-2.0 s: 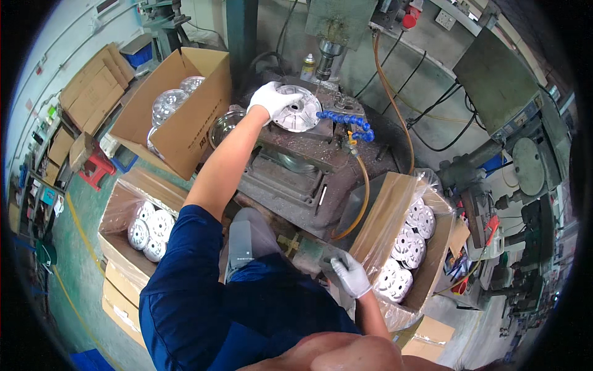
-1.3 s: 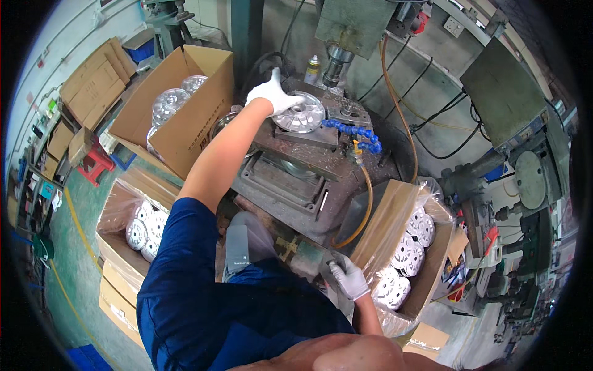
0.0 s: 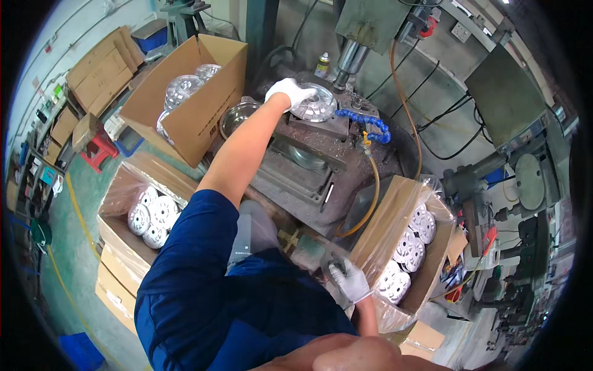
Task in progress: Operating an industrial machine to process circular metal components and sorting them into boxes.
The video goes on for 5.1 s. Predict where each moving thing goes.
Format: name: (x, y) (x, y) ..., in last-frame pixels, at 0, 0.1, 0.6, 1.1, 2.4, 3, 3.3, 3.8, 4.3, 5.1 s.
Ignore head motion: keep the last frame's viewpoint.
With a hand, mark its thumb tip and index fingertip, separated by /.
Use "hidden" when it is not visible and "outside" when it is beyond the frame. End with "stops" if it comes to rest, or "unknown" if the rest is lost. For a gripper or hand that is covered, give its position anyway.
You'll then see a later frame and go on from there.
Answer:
round silver metal disc: (312, 102) (311, 102) (313, 102) (312, 102) (222, 169) (441, 238) (434, 227) stops
left hand: (317, 93)/(293, 89) (316, 94)/(293, 90) (315, 93)/(294, 88) (313, 91)/(292, 88) (251, 178)/(258, 165) (305, 214)/(309, 230) (267, 192)/(270, 206) (224, 204)/(226, 208) (164, 220)/(161, 222) (140, 214)/(148, 218)
right hand: (332, 267)/(336, 259) (332, 266)/(337, 258) (331, 263)/(337, 253) (333, 266)/(339, 253) (335, 266)/(345, 246) (426, 247)/(423, 245) (427, 233)/(427, 231) (329, 205)/(333, 201) (404, 252)/(398, 244) (343, 240)/(345, 221)

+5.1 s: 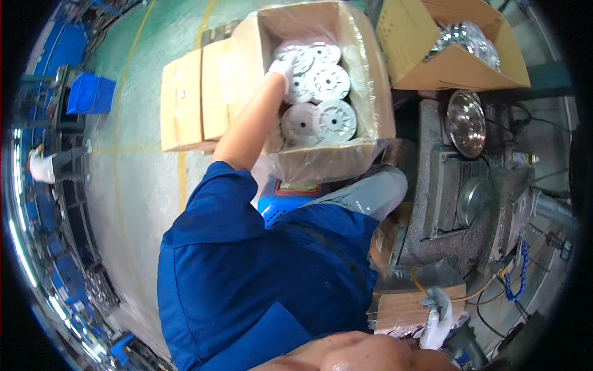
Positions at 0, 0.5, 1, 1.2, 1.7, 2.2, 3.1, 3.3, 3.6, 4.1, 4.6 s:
round silver metal disc: (295, 59) (297, 57) (297, 59) (303, 50) (377, 118) (449, 184) (446, 285) (442, 284) (456, 276) (448, 277) (446, 269)
left hand: (304, 54)/(304, 63) (306, 73)/(301, 66) (290, 63)/(294, 60) (299, 51)/(306, 46) (387, 191)/(398, 173) (418, 159)/(420, 153) (442, 263)/(447, 256) (443, 264)/(446, 257) (464, 235)/(454, 232) (463, 236)/(458, 225) (453, 246)/(454, 236)
right hand: (432, 310)/(438, 291) (392, 319)/(404, 307) (382, 326)/(391, 317) (386, 320)/(396, 311) (380, 302)/(389, 288) (413, 285)/(406, 262) (434, 296)/(433, 277) (439, 292)/(433, 275) (443, 281)/(445, 270) (446, 283)/(445, 268) (439, 279)/(422, 261)

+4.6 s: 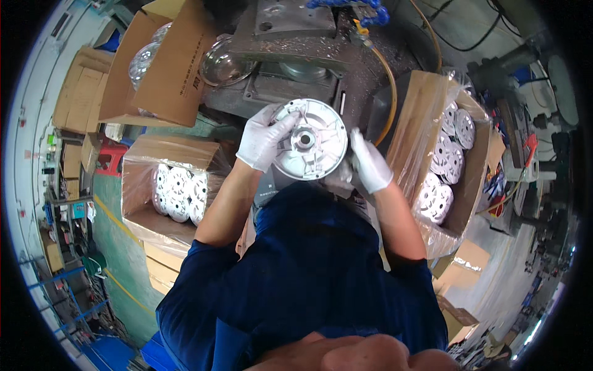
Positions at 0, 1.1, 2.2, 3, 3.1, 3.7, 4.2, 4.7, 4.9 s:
round silver metal disc: (307, 139) (309, 127) (263, 27) (283, 9) (285, 10) (273, 12) (255, 3) (284, 15) (276, 13)
left hand: (299, 117)/(299, 108) (255, 103)/(282, 105) (266, 17)/(233, 5) outside/(258, 8) (291, 0)/(259, 8) outside/(277, 7) outside outside/(262, 10) (281, 3)/(259, 12)
right hand: (350, 131)/(332, 145) (325, 155)/(319, 152) (347, 157)/(341, 145) (367, 175)/(363, 167) (369, 176)/(365, 168) (358, 179)/(357, 172) (349, 187)/(353, 177) (352, 213)/(358, 195) (352, 208)/(356, 197)

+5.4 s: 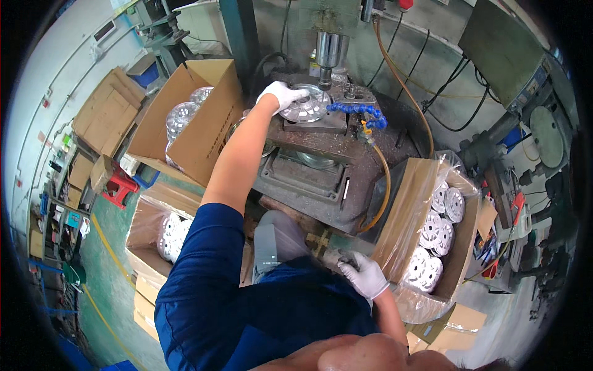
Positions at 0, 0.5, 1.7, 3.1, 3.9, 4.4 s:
round silver metal disc: (305, 103) (304, 103) (329, 250) (444, 236) stops
round silver metal disc: hidden hidden hidden hidden (225, 244) (213, 246)
left hand: (308, 95)/(288, 96) (306, 94)/(286, 95) (319, 241)/(325, 240) (226, 225)/(235, 207) (191, 243)/(185, 244) (200, 243)/(199, 243)
right hand: (342, 266)/(346, 256) (344, 267)/(347, 257) (345, 254)/(351, 241) (442, 238)/(445, 235) (392, 232)/(391, 220) (394, 243)/(393, 230)

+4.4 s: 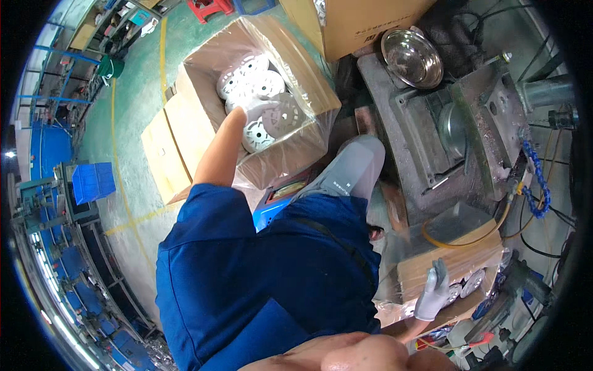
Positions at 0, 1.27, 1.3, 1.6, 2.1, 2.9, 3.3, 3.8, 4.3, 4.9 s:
round silver metal disc: (281, 115) (450, 140) (454, 126) (483, 88) stops
left hand: (273, 105)/(269, 103) (482, 153)/(474, 106) (485, 136)/(474, 91) (507, 96)/(489, 62) (502, 93)/(476, 60) (505, 96)/(481, 65) stops
right hand: (434, 272)/(442, 260) (433, 219)/(436, 202) (428, 227)/(431, 211) (402, 256)/(404, 245) (402, 260)/(404, 251) (395, 255)/(398, 247) (394, 251)/(398, 244) (397, 247)/(400, 242) (393, 249)/(396, 244) (393, 252)/(398, 247)

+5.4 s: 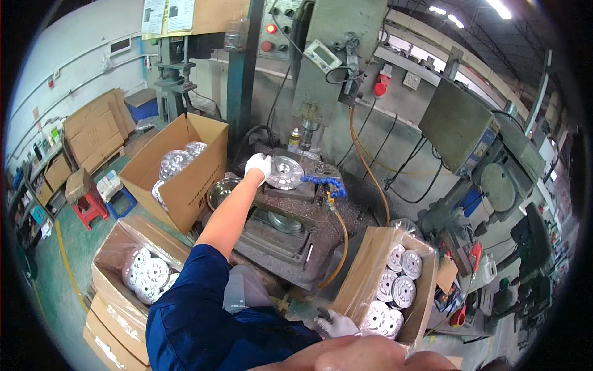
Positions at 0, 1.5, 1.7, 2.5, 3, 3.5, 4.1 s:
round silver metal disc: (283, 173) (302, 295) (389, 304) (379, 314) (380, 315) (377, 317) (365, 313)
left hand: (270, 157)/(266, 161) (297, 294)/(308, 299) (301, 281)/(304, 294) (269, 262)/(273, 273) (259, 263)/(263, 273) (251, 261)/(256, 269) (123, 259)/(127, 261)
right hand: (317, 320)/(325, 312) (320, 297)/(321, 290) (391, 307)/(391, 300) (377, 322)/(386, 312) (372, 321)/(383, 312) (381, 324)/(387, 311) (381, 299)/(381, 291)

